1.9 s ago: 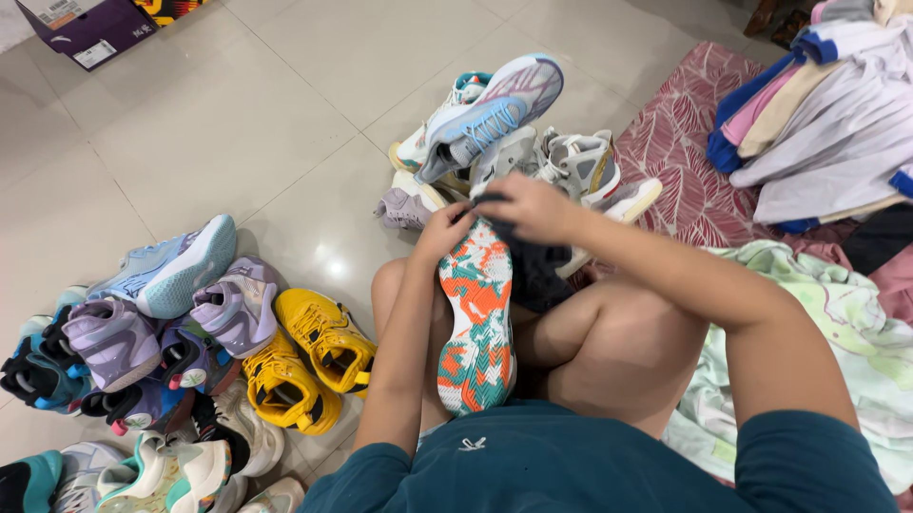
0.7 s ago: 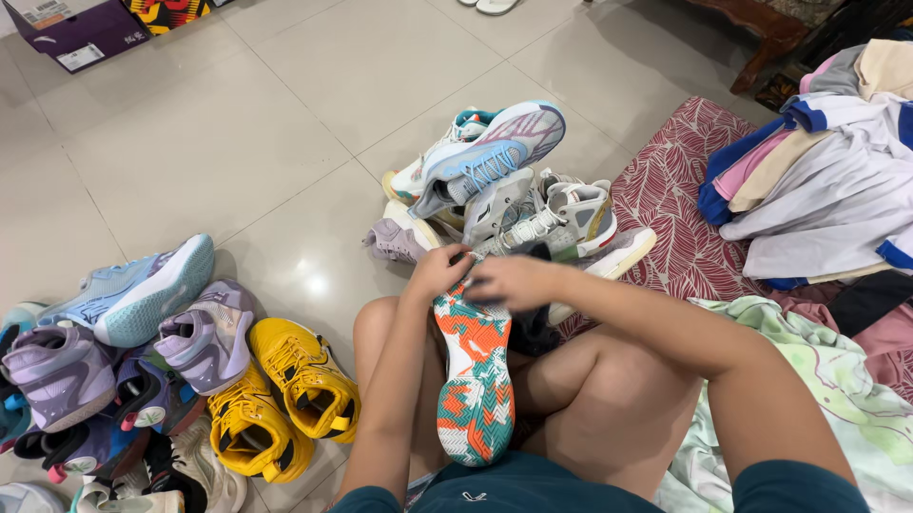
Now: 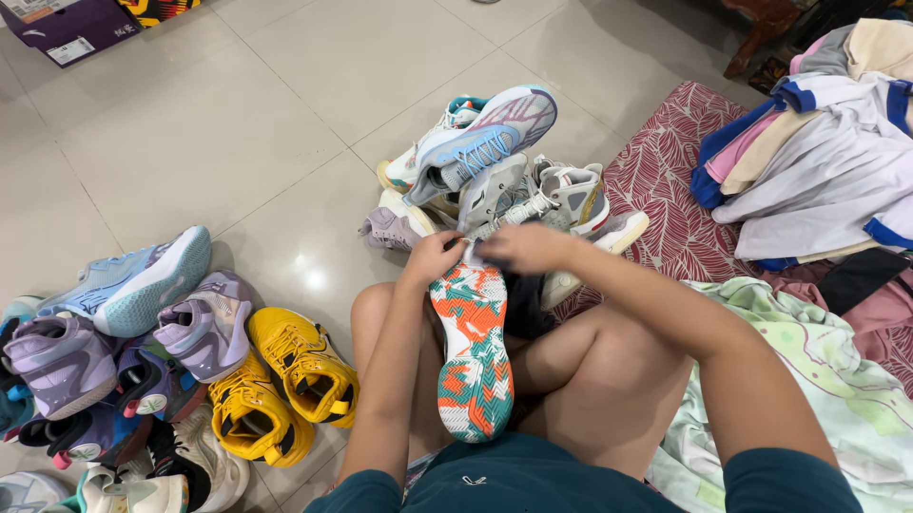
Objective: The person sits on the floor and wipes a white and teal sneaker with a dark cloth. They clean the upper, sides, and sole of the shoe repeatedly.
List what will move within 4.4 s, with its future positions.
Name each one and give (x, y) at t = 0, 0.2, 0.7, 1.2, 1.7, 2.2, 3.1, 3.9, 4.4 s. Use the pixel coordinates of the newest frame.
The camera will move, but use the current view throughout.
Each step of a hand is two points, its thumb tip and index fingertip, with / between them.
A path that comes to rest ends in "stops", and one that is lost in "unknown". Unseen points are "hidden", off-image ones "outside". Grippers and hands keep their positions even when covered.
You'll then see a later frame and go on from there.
dark cloth: (522, 292) (525, 273) (532, 292) (529, 282) (529, 316) (524, 318) (525, 330) (524, 321) (532, 334)
right hand: (511, 266)/(476, 251) (525, 228)/(502, 199) (469, 311)/(454, 284) (472, 297)/(465, 268) (527, 362)/(492, 349) (506, 373)/(479, 348) (537, 395)/(493, 382) (506, 376)/(475, 346) (516, 417)/(488, 407)

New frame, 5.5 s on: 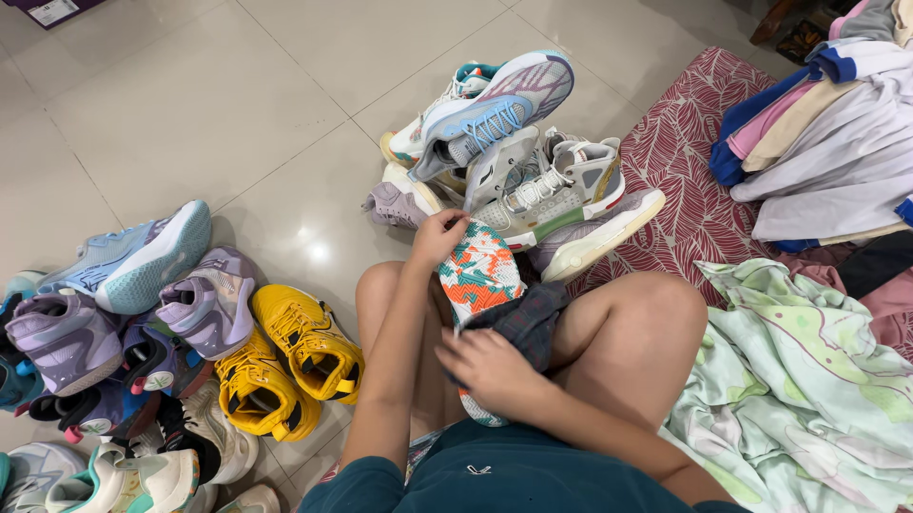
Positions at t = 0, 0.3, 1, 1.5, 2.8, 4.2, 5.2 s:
white, teal and orange sneaker: (481, 306) (488, 316) (489, 320) stops
dark cloth: (522, 325) (539, 327) (545, 329) (535, 322) (542, 305) (520, 233) (530, 220)
right hand: (472, 383)/(443, 355) (513, 406)/(482, 393) (530, 413)/(493, 403) (480, 370)/(460, 347) (476, 337)/(458, 295) (478, 283)/(447, 272) (472, 250)/(469, 229)

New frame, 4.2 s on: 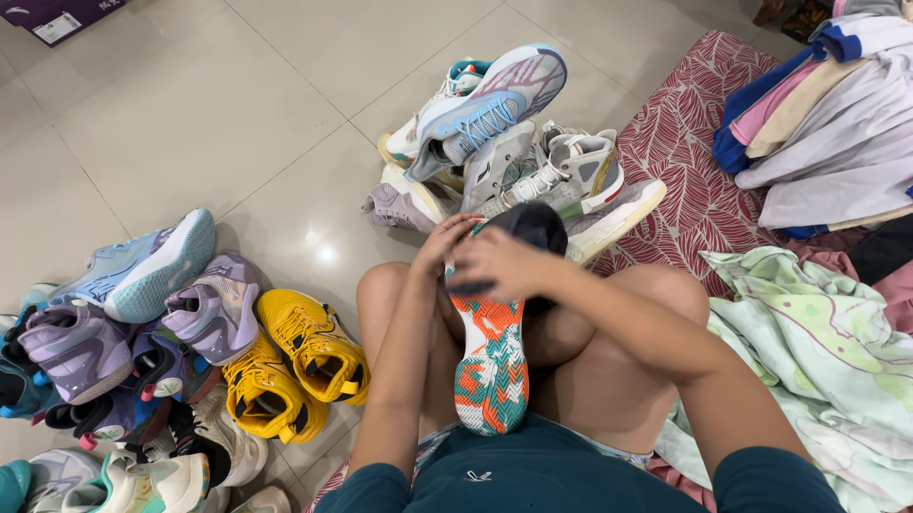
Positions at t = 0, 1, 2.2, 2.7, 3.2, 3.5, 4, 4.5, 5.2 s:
dark cloth: (525, 237) (535, 222) (533, 241) (542, 221) (524, 242) (538, 242) (534, 225) (524, 243) (522, 242)
left hand: (472, 223)/(480, 218) (464, 224)/(476, 219) (467, 223)/(477, 221) (464, 216)/(477, 218) (462, 216)/(477, 222) (458, 213)/(477, 221) stops
right hand: (484, 288)/(452, 278) (477, 254)/(474, 233) (474, 283)/(462, 272) (485, 236)/(489, 215) (468, 294)/(462, 276) (498, 224)/(499, 207) (476, 262)/(468, 241) (476, 293)/(464, 282) (475, 295)/(462, 281)

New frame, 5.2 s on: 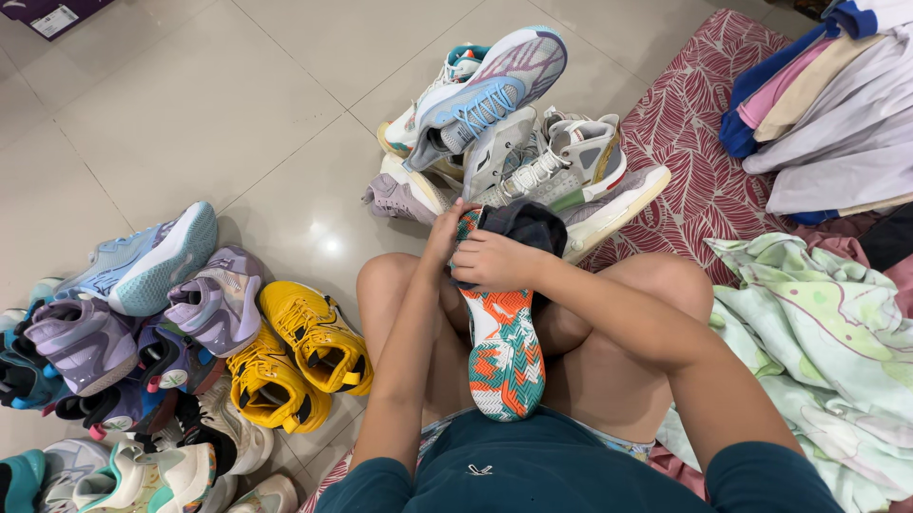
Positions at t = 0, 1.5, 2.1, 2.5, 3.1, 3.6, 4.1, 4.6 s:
white, teal and orange sneaker: (501, 316) (500, 315) (488, 314) (482, 318) (500, 311) (488, 308) (487, 323) (503, 335)
dark cloth: (525, 231) (523, 226) (537, 204) (539, 193) (482, 222) (498, 222) (487, 249) (515, 332)
left hand: (456, 200)/(477, 209) (454, 201)/(475, 210) (466, 214)/(470, 220) (401, 214)/(441, 207) (434, 205)/(459, 202) (442, 221)/(444, 201) (439, 224)/(452, 196) (457, 315)/(495, 253)
right hand: (478, 286)/(464, 272) (472, 276)/(456, 262) (553, 130)/(547, 127) (592, 121)/(565, 122) (458, 247)/(452, 204) (483, 210)/(482, 205) (455, 283)/(433, 255) (484, 377)/(465, 353)

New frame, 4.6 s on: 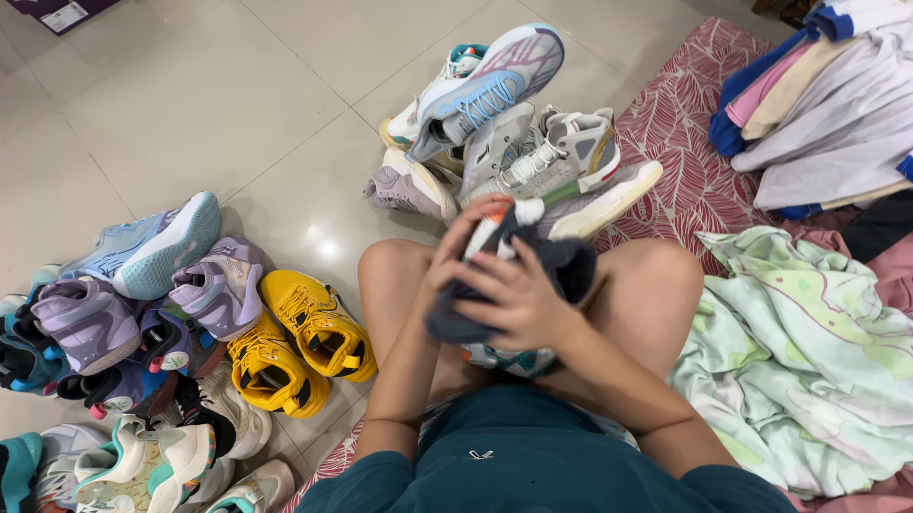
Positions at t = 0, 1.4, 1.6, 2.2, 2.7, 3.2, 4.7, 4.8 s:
white, teal and orange sneaker: (502, 285) (473, 268) (477, 267) (478, 274) (481, 278) (482, 279) (484, 271) (483, 266)
dark cloth: (514, 285) (532, 294) (524, 250) (498, 234) (527, 211) (519, 223) (520, 219) (506, 235)
left hand: (460, 264)/(496, 210) (438, 184)/(458, 157) (433, 187)/(446, 171) (430, 191)/(440, 186) (436, 194)/(440, 184) (439, 193)/(441, 182) (439, 188)/(460, 206) (440, 188)/(461, 205)
right hand: (483, 328)/(466, 303) (528, 373)/(501, 356) (542, 274)/(531, 254) (485, 305)/(451, 295) (482, 239)/(456, 224) (469, 266)/(445, 256) (465, 262)/(450, 255) (460, 306)/(444, 300)

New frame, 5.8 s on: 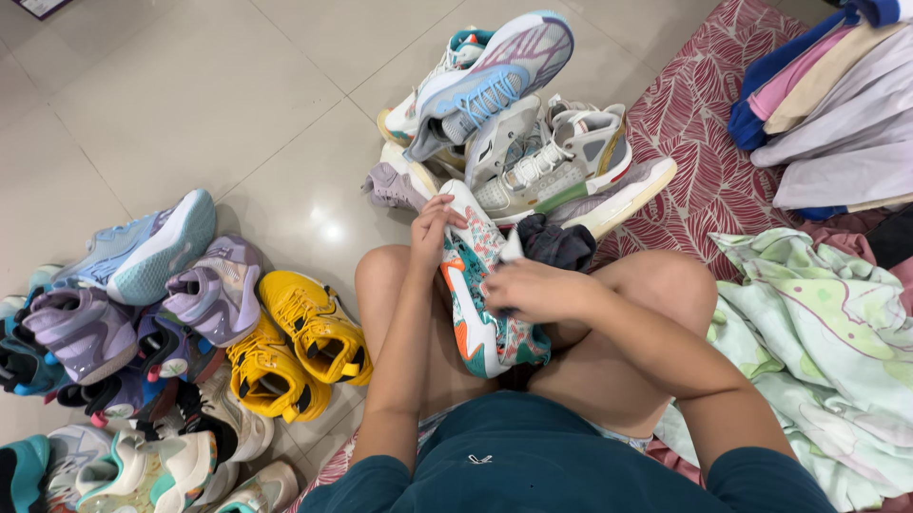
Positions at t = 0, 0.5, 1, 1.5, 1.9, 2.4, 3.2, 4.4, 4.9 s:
left hand: (446, 210)/(462, 224) (451, 203)/(466, 218) (450, 202)/(465, 218) (498, 282)/(501, 262) (487, 289)/(493, 270) (488, 290)/(489, 271) (492, 294)/(486, 262) (498, 303)/(500, 287) (478, 243)/(480, 220)
right hand: (511, 317)/(492, 310) (514, 298)/(488, 296) (488, 278)/(457, 267) (563, 311)/(542, 302) (540, 327)/(511, 312) (511, 286)/(491, 262) (508, 295)/(500, 261) (512, 310)/(509, 303) (510, 287)/(500, 266)

